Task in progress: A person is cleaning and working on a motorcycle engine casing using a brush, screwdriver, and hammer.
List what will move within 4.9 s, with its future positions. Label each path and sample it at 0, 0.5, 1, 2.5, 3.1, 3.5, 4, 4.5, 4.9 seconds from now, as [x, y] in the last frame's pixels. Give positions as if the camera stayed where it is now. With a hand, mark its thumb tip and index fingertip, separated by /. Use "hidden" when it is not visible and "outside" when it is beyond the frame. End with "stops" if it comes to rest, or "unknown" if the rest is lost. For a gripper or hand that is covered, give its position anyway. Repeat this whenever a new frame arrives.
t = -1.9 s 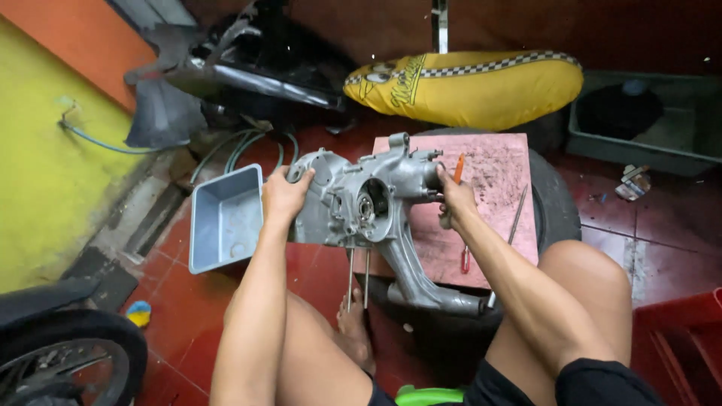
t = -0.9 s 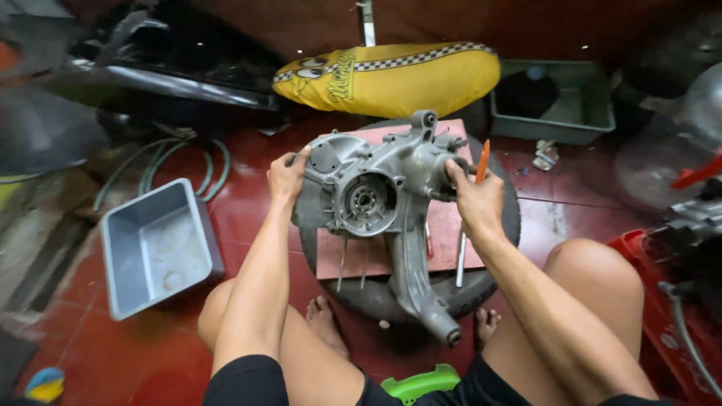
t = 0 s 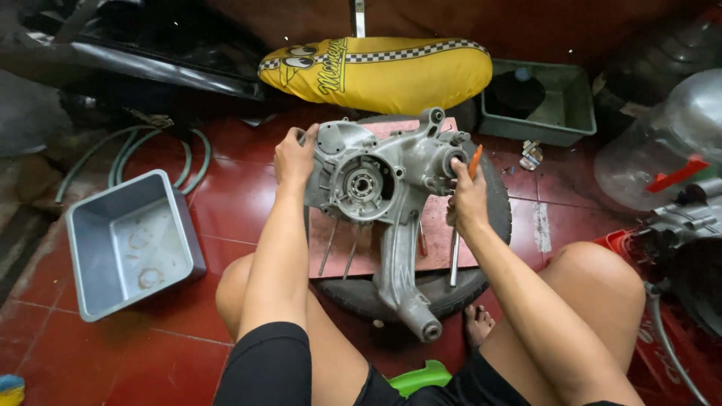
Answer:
silver engine casing: [388, 192] [391, 189] [401, 171] [375, 182] [373, 169] [371, 170] [379, 161] [381, 179] [395, 179]
orange-handled brush: [474, 166] [487, 171] [501, 139] [436, 218] [466, 154] [434, 137] [445, 109] [484, 91] [536, 137]
left hand: [316, 124]/[307, 137] [317, 130]/[303, 134] [341, 103]/[318, 80] [290, 162]/[277, 147] [294, 168]/[286, 165] [301, 173]/[298, 184] [362, 197]/[341, 220] [392, 240]/[388, 247] [428, 198]/[423, 171]
right hand: [455, 163]/[459, 167] [460, 163]/[467, 165] [478, 137]/[487, 125] [439, 227]/[448, 217] [449, 162]/[449, 142] [420, 140]/[424, 130] [429, 107]/[427, 107] [465, 103]/[459, 104] [490, 157]/[490, 141]

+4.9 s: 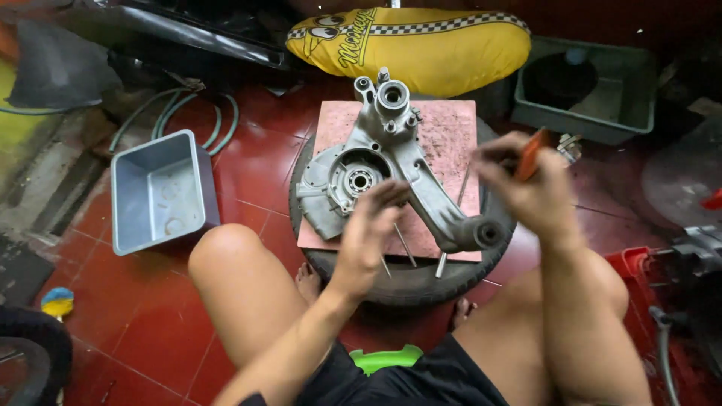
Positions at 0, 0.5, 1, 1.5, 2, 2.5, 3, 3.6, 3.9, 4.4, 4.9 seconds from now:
orange-handled brush: [529, 158] [514, 216] [408, 147] [357, 158] [354, 164] [365, 176] [373, 173] [378, 155] [382, 167] [391, 159] [391, 163]
red-handled screwdriver: hidden [357, 63] [360, 157] [338, 159] [319, 161] [316, 163] [345, 170] hidden hidden hidden hidden
left hand: [392, 213]/[398, 180] [352, 85]/[364, 93] [348, 160]/[351, 156] [315, 165]/[308, 163] [316, 168]/[311, 161] [318, 169]/[311, 158] [338, 191]/[331, 188] [338, 194]/[334, 189] [342, 189]/[339, 183] [349, 182]/[347, 179] [349, 176]/[349, 172]
right hand: [475, 173]/[477, 155] [502, 190]/[479, 191] [393, 163]/[390, 149] [357, 164]/[355, 160] [353, 171]/[351, 163] [362, 186]/[360, 185] [367, 184]/[368, 190] [372, 164]/[374, 158] [374, 172]/[379, 162] [380, 165]/[385, 161] [381, 168]/[386, 164]

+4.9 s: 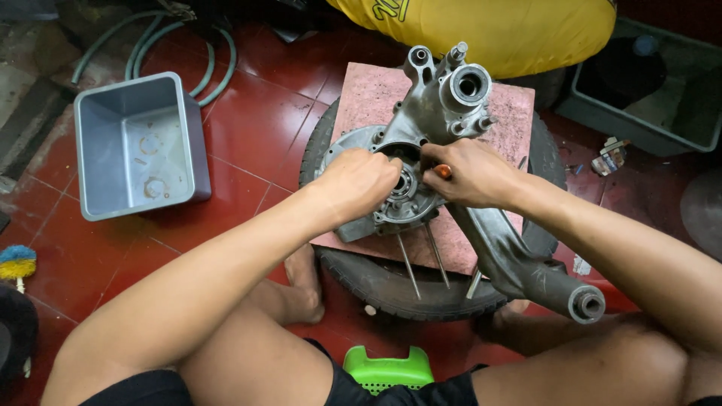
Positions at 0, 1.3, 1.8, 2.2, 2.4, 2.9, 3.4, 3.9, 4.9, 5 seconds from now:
orange-handled brush: [441, 171] [446, 182] [444, 187] [442, 184] [443, 179] [449, 169] [445, 173] [446, 174] [441, 168] [441, 169]
left hand: [383, 178]/[382, 172] [382, 205]/[384, 187] [371, 185]/[371, 172] [385, 171]/[381, 164] [390, 173]/[388, 159] [406, 155]/[401, 134] [382, 170]/[369, 169] [365, 176]/[353, 172] [387, 162]/[380, 174] [390, 164]/[384, 176]
right hand: [428, 178]/[433, 170] [435, 187]/[435, 174] [437, 190]/[435, 176] [433, 186]/[434, 174] [434, 181]/[436, 173] [437, 176]/[439, 169] [434, 176]/[432, 169] [435, 179]/[428, 166] [432, 171]/[432, 169] [431, 172]/[430, 171]

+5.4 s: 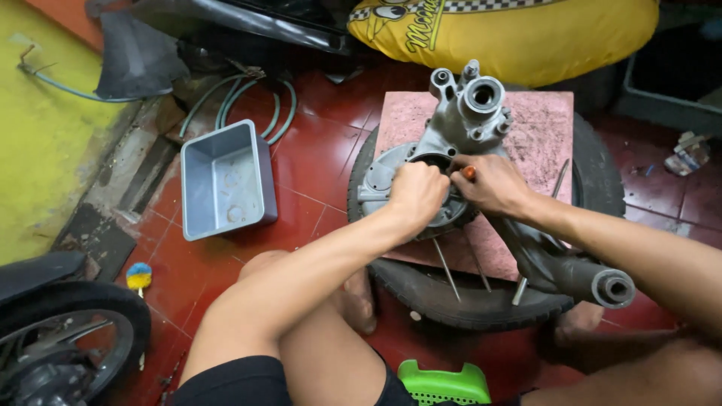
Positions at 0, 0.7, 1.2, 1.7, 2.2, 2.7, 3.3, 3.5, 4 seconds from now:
orange-handled brush: [467, 173] [477, 165] [468, 169] [469, 186] [456, 185] stops
red-handled screwdriver: hidden hidden hidden hidden [439, 162] [442, 168] [445, 175] [442, 184] [444, 208]
left hand: [431, 184]/[429, 191] [453, 178]/[448, 179] [408, 174]/[400, 164] [397, 187]/[389, 171] [425, 193]/[432, 168] [475, 198]/[480, 167] [429, 163]/[431, 153] [428, 165]/[425, 158] [386, 123]/[387, 142]
right hand: [454, 177]/[458, 178] [454, 175]/[456, 177] [452, 185]/[449, 175] [461, 194]/[459, 166] [447, 173]/[451, 157] [523, 209]/[515, 234] [454, 201]/[449, 186] [453, 214]/[449, 190] [446, 220]/[443, 203]

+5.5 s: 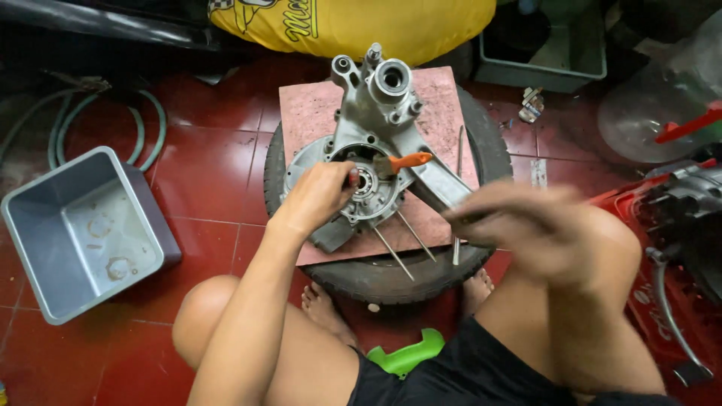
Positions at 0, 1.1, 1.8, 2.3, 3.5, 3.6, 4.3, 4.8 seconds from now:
long steel rod tool: [458, 196] [471, 205] [480, 227] [451, 238] stops
wooden-handled hammer: hidden hidden hidden hidden [446, 279] [457, 235] [409, 204] [421, 194]
right hand: [485, 229]/[466, 214] [461, 206]/[465, 188] [482, 206]/[485, 194] [498, 276]/[500, 274] [514, 331]/[484, 280] [469, 309]/[457, 248] [414, 238]/[416, 209] [425, 230]/[435, 203]

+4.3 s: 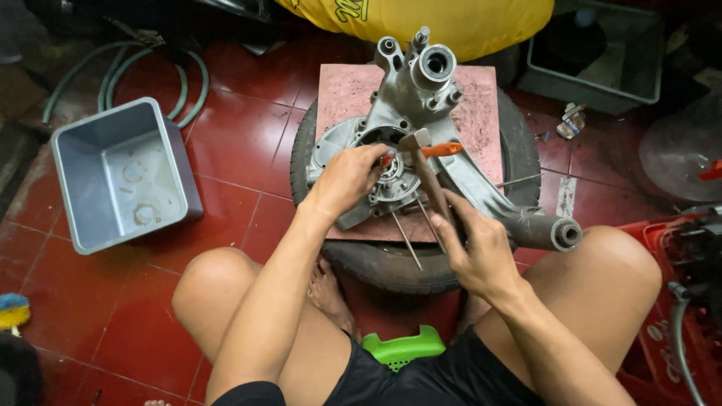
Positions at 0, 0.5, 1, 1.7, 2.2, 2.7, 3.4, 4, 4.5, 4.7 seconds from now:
red-handled screwdriver: [385, 160] [385, 163] [387, 165] [389, 162] [389, 165] [388, 167] [391, 161] [392, 164] [377, 142] [376, 145]
wooden-handled hammer: [432, 186] [447, 176] [434, 182] [450, 178] [433, 186] [461, 188] [430, 192] [457, 184] [482, 169] [479, 171]
right hand: [432, 220]/[438, 192] [444, 213]/[459, 188] [441, 214]/[447, 188] [452, 214]/[463, 186] [443, 219]/[450, 195] [456, 223]/[471, 196] [435, 222]/[445, 199] [453, 216]/[467, 191] [480, 202]/[478, 183] [478, 206]/[478, 183]

